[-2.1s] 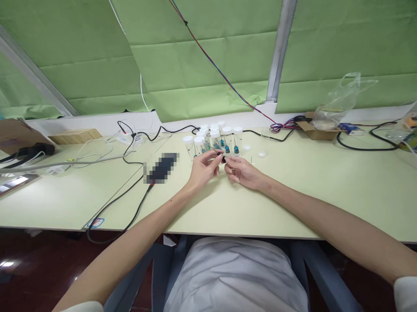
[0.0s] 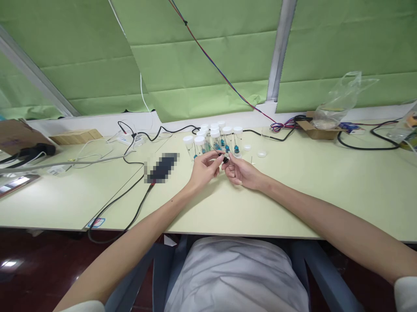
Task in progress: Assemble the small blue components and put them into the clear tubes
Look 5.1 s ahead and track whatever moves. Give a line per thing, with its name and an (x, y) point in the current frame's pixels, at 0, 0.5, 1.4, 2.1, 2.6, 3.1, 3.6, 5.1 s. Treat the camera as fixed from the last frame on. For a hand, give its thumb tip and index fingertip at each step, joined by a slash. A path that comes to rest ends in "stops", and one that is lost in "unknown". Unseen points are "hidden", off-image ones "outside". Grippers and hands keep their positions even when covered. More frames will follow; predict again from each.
small black component with metal stem: (225, 159) (225, 159) (225, 159) (222, 158) (224, 169) (224, 170) (226, 168) (231, 170)
left hand: (227, 156)/(226, 156) (227, 156)/(226, 156) (227, 157)/(226, 156) (223, 153)/(222, 154) (228, 167)/(228, 168) (228, 170)/(228, 170) (230, 174)/(230, 167) (226, 170)/(235, 162)
right hand: (226, 151)/(224, 167) (225, 153)/(223, 165) (225, 151)/(222, 165) (230, 146)/(229, 164) (247, 155)/(248, 156) (259, 162)/(253, 160) (256, 161)/(255, 159) (247, 161)/(244, 160)

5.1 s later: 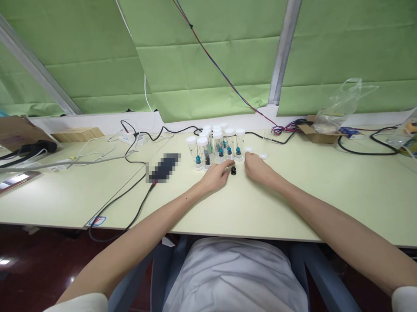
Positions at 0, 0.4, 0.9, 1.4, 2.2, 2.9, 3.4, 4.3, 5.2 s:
thin white pin: hidden hidden hidden hidden (234, 154) (225, 157) (225, 157) (225, 158) (236, 151)
left hand: (227, 171)/(236, 164) (227, 172)/(236, 164) (227, 172)/(234, 173) (227, 172)/(233, 170) (225, 155)/(225, 155) (222, 156)/(221, 155) (223, 156)/(221, 155) (223, 156)/(220, 156) (228, 163)/(227, 161)
right hand: (248, 163)/(245, 162) (247, 163)/(244, 163) (247, 163)/(244, 163) (245, 163)/(242, 164) (238, 153)/(234, 151) (230, 161)/(226, 161) (231, 161)/(227, 161) (230, 162)/(225, 163) (239, 151)/(237, 151)

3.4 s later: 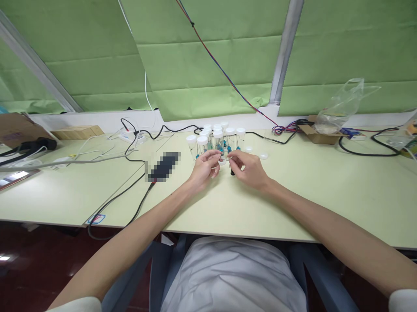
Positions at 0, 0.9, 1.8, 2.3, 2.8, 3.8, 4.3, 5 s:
small black component with metal stem: (232, 172) (232, 172) (232, 172) (233, 169) (231, 169) (219, 153) stops
thin white pin: (225, 156) (225, 158) (236, 151) (237, 151) (237, 152) (235, 151) (230, 155) (230, 155)
left hand: (223, 155)/(222, 154) (223, 155)/(220, 155) (228, 162)/(227, 161) (236, 173)/(238, 170) (236, 174)/(235, 174) (225, 156)/(222, 153) stops
right hand: (232, 161)/(227, 161) (230, 161)/(225, 162) (239, 151)/(238, 151) (240, 151)/(239, 151) (239, 151)/(238, 152) (237, 152)/(237, 153) (234, 157)/(232, 156) (234, 157)/(232, 156)

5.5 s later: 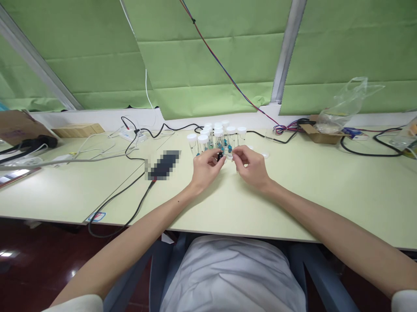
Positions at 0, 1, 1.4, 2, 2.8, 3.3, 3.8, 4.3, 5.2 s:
left hand: (225, 158)/(223, 154) (224, 158)/(224, 155) (224, 160)/(226, 156) (225, 161)/(228, 158) (225, 163)/(229, 160) stops
right hand: (234, 156)/(232, 156) (228, 159)/(232, 157) (226, 159)/(231, 161) (226, 161)/(231, 167) (231, 163)/(230, 168) (232, 163)/(232, 170) stops

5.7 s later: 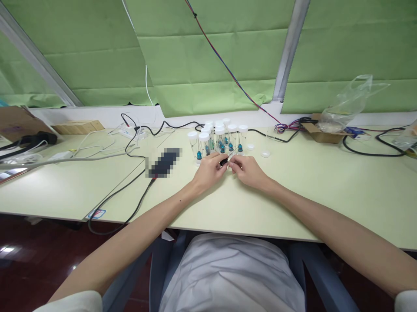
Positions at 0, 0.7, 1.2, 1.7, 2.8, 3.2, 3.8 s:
left hand: (225, 163)/(230, 160) (224, 164)/(230, 161) (224, 164)/(230, 161) (229, 161)/(231, 158) (231, 157)/(230, 161) (232, 158)/(229, 164) (230, 154)/(226, 157)
right hand: (231, 163)/(233, 171) (231, 164)/(232, 171) (231, 164)/(233, 171) (229, 162)/(234, 169) (228, 157)/(234, 159) (230, 154)/(234, 158) (236, 145)/(233, 158)

